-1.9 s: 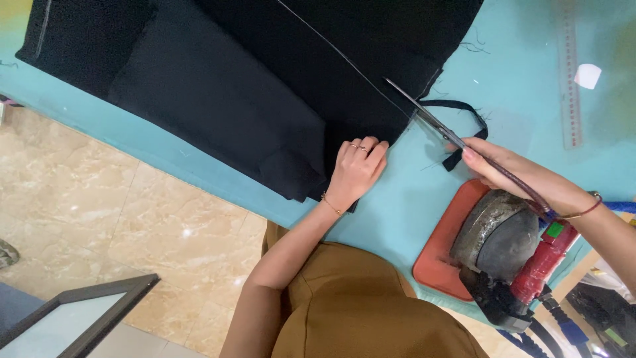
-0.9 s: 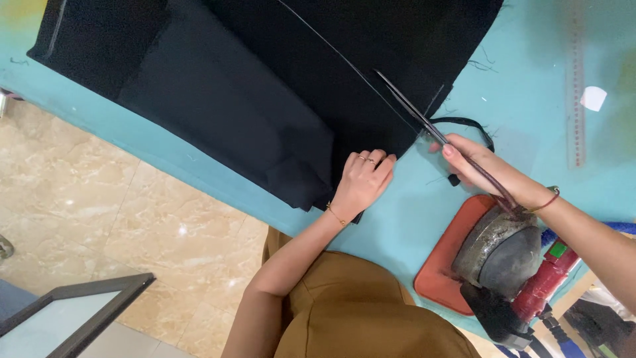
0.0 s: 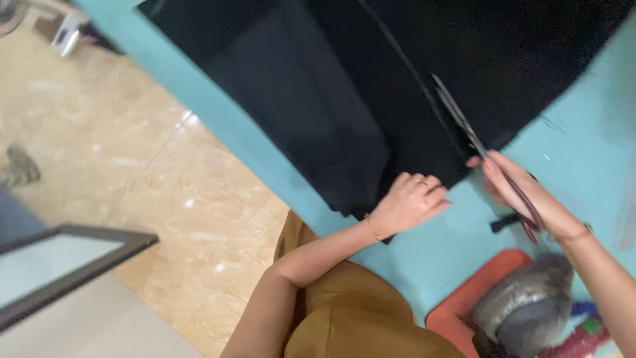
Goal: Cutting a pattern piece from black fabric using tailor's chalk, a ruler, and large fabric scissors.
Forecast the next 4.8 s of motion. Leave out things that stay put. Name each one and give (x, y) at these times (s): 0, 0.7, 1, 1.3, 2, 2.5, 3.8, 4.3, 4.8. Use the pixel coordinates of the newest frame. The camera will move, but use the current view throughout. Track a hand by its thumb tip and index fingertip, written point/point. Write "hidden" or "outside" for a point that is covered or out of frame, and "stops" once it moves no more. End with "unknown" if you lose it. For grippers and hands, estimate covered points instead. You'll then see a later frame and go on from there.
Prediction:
large fabric scissors: (480, 149) (404, 84) (388, 46) (388, 27) (456, 107) (622, 172) (500, 160) stops
white tailor's chalk: outside outside outside outside outside outside (620, 163) outside (416, 150)
long clear ruler: (631, 144) (631, 144) (631, 144) (631, 144) (631, 144) (631, 144) (631, 144) outside (335, 89)
left hand: (443, 204)/(440, 193) (414, 168)/(424, 125) (411, 168)/(421, 126) (410, 167)/(422, 124) (404, 164)/(409, 117) (407, 171)/(413, 128) (406, 175)/(410, 164) (380, 158)/(383, 149) (280, 56)/(289, 38)
right hand: (483, 167)/(468, 169) (460, 137)/(448, 139) (446, 126)/(434, 129) (448, 122)/(438, 132) (476, 189)/(490, 172) (512, 181)/(539, 162) (610, 161)/(629, 164) outside (426, 149)/(428, 152)

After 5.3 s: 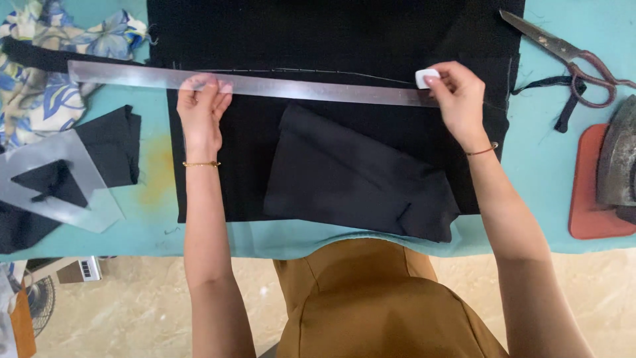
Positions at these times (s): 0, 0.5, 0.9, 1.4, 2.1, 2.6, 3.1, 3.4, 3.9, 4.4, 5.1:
white tailor's chalk: (427, 78) (417, 76) (375, 69) (341, 37) (309, 58) (326, 111) (435, 64) (434, 62) (331, 90) (480, 107) outside
long clear ruler: (273, 87) (261, 72) (262, 68) (264, 73) (262, 67) (254, 89) (272, 69) (268, 65) (295, 81) (412, 66) outside
left hand: (211, 81)/(207, 79) (220, 65)/(215, 62) (231, 60)/(226, 60) (223, 62)/(218, 61) (225, 57)/(219, 58) (202, 79)/(198, 77) (224, 66)/(220, 65) (227, 62)/(222, 61) (231, 83)/(229, 82) (314, 127)/(300, 114) (494, 115)/(484, 98)
right hand: (428, 76)/(430, 72) (417, 78)/(418, 73) (376, 72)/(377, 68) (348, 43)/(351, 39) (321, 66)/(324, 62) (337, 121)/(336, 114) (428, 78)/(429, 75) (421, 75)/(423, 73) (327, 103)/(333, 94) (493, 110)/(498, 103) outside

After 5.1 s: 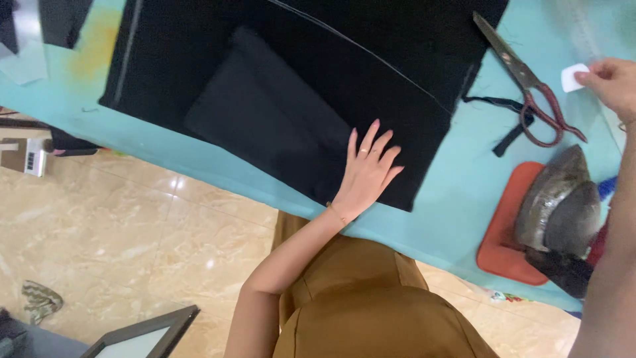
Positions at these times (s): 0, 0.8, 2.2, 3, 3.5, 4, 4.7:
large fabric scissors: (524, 76) (522, 85) (435, 73) (426, 57) (423, 54) (424, 57) (405, 39)
white tailor's chalk: (574, 78) (586, 84) stops
long clear ruler: (592, 65) (611, 47) stops
chalk-marked black fabric: (298, 65) (317, 58) (303, 75) (309, 64) (309, 60) (310, 62) (309, 68)
left hand: (401, 167)/(397, 149) (421, 111)/(428, 99) (415, 132)/(428, 123) (417, 131)/(430, 121) (418, 131)/(430, 123) stops
right hand: (580, 77)/(590, 81) (545, 128)/(559, 92) (445, 73)/(425, 86) (427, 63)/(418, 73) (420, 64)/(415, 68) (420, 65)/(415, 72) (399, 44)/(396, 58)

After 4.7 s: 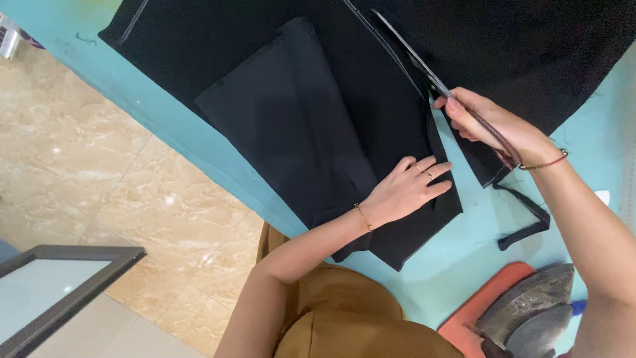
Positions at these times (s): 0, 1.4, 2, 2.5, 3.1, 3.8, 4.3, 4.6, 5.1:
large fabric scissors: (443, 91) (397, 75) (365, 64) (339, 65) (313, 56) (294, 40) (279, 31) (281, 35) (292, 39)
chalk-marked black fabric: (343, 94) (295, 93) stops
left hand: (431, 189)/(444, 185) (372, 197)/(384, 180) (286, 155)/(291, 145) (229, 132)/(232, 121) (183, 103)/(184, 91) outside outside outside outside
right hand: (444, 104)/(433, 111) (395, 91)/(397, 98) (362, 84)/(365, 91) (334, 80)/(341, 90) (307, 72)/(316, 82) (287, 53)/(298, 70) (274, 39)/(288, 64) (272, 40)/(289, 66) (284, 58)/(298, 78)

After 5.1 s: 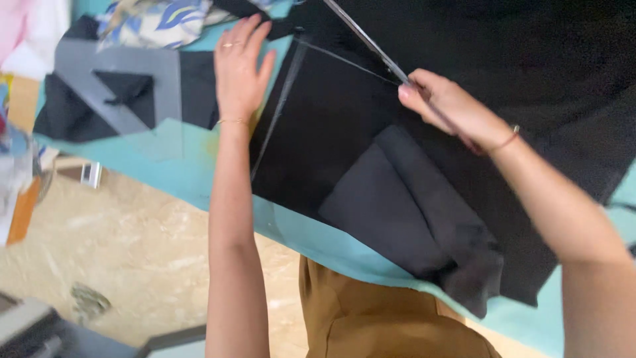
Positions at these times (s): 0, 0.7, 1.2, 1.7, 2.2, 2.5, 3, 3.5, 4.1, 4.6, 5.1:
large fabric scissors: (399, 75) (581, 178) (578, 199) (620, 214) (608, 206) (596, 206) (573, 188) (606, 162) (593, 146) (599, 157) (488, 177)
thin black fabric strip: outside outside outside outside (541, 124) (562, 118) (596, 132) (493, 127) (265, 136) (232, 145) (126, 78)
left hand: (274, 52)/(266, 25) (309, 82)/(301, 56) (529, 94)/(538, 55) (541, 146)/(541, 140) (422, 104)/(409, 91) (511, 121)/(513, 103) (541, 137)/(535, 132) (470, 114)/(465, 114) (273, 123)/(240, 113) (213, 140)/(208, 138) (196, 27)/outside
right hand: (399, 95)/(409, 107) (554, 197)/(581, 196) (562, 218)/(587, 203) (632, 248)/(605, 214) outside/(584, 201) (633, 228)/(575, 202) (615, 208)/(551, 201) (609, 184)/(580, 162) (559, 181)/(609, 158) (576, 194)/(611, 181) (466, 204)/(476, 198)

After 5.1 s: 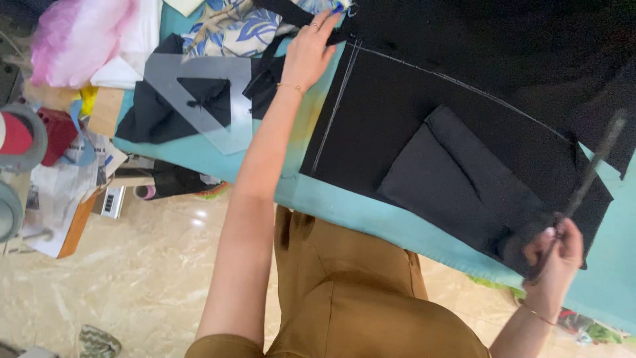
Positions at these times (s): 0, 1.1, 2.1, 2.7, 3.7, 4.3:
large fabric scissors: (574, 204) (406, 78) (401, 173) (393, 158) (386, 157) (489, 135)
thin black fabric strip: (262, 80) (262, 80) (262, 80) (306, 73) (247, 97) (257, 134)
wide black fabric strip: (286, 10) (276, 11) (300, 20) (282, 39) (261, 77) (234, 122)
left hand: (332, 48)/(336, 18) (325, 56)/(327, 52) (339, 28)/(336, 22) (290, 89)/(293, 81) (225, 102)/(210, 90) (253, 118)/(245, 110)
right hand: (552, 228)/(559, 224) (418, 84)/(401, 90) (397, 206)/(407, 175) (396, 189)/(405, 154) (392, 187)/(398, 157) (480, 175)/(504, 150)

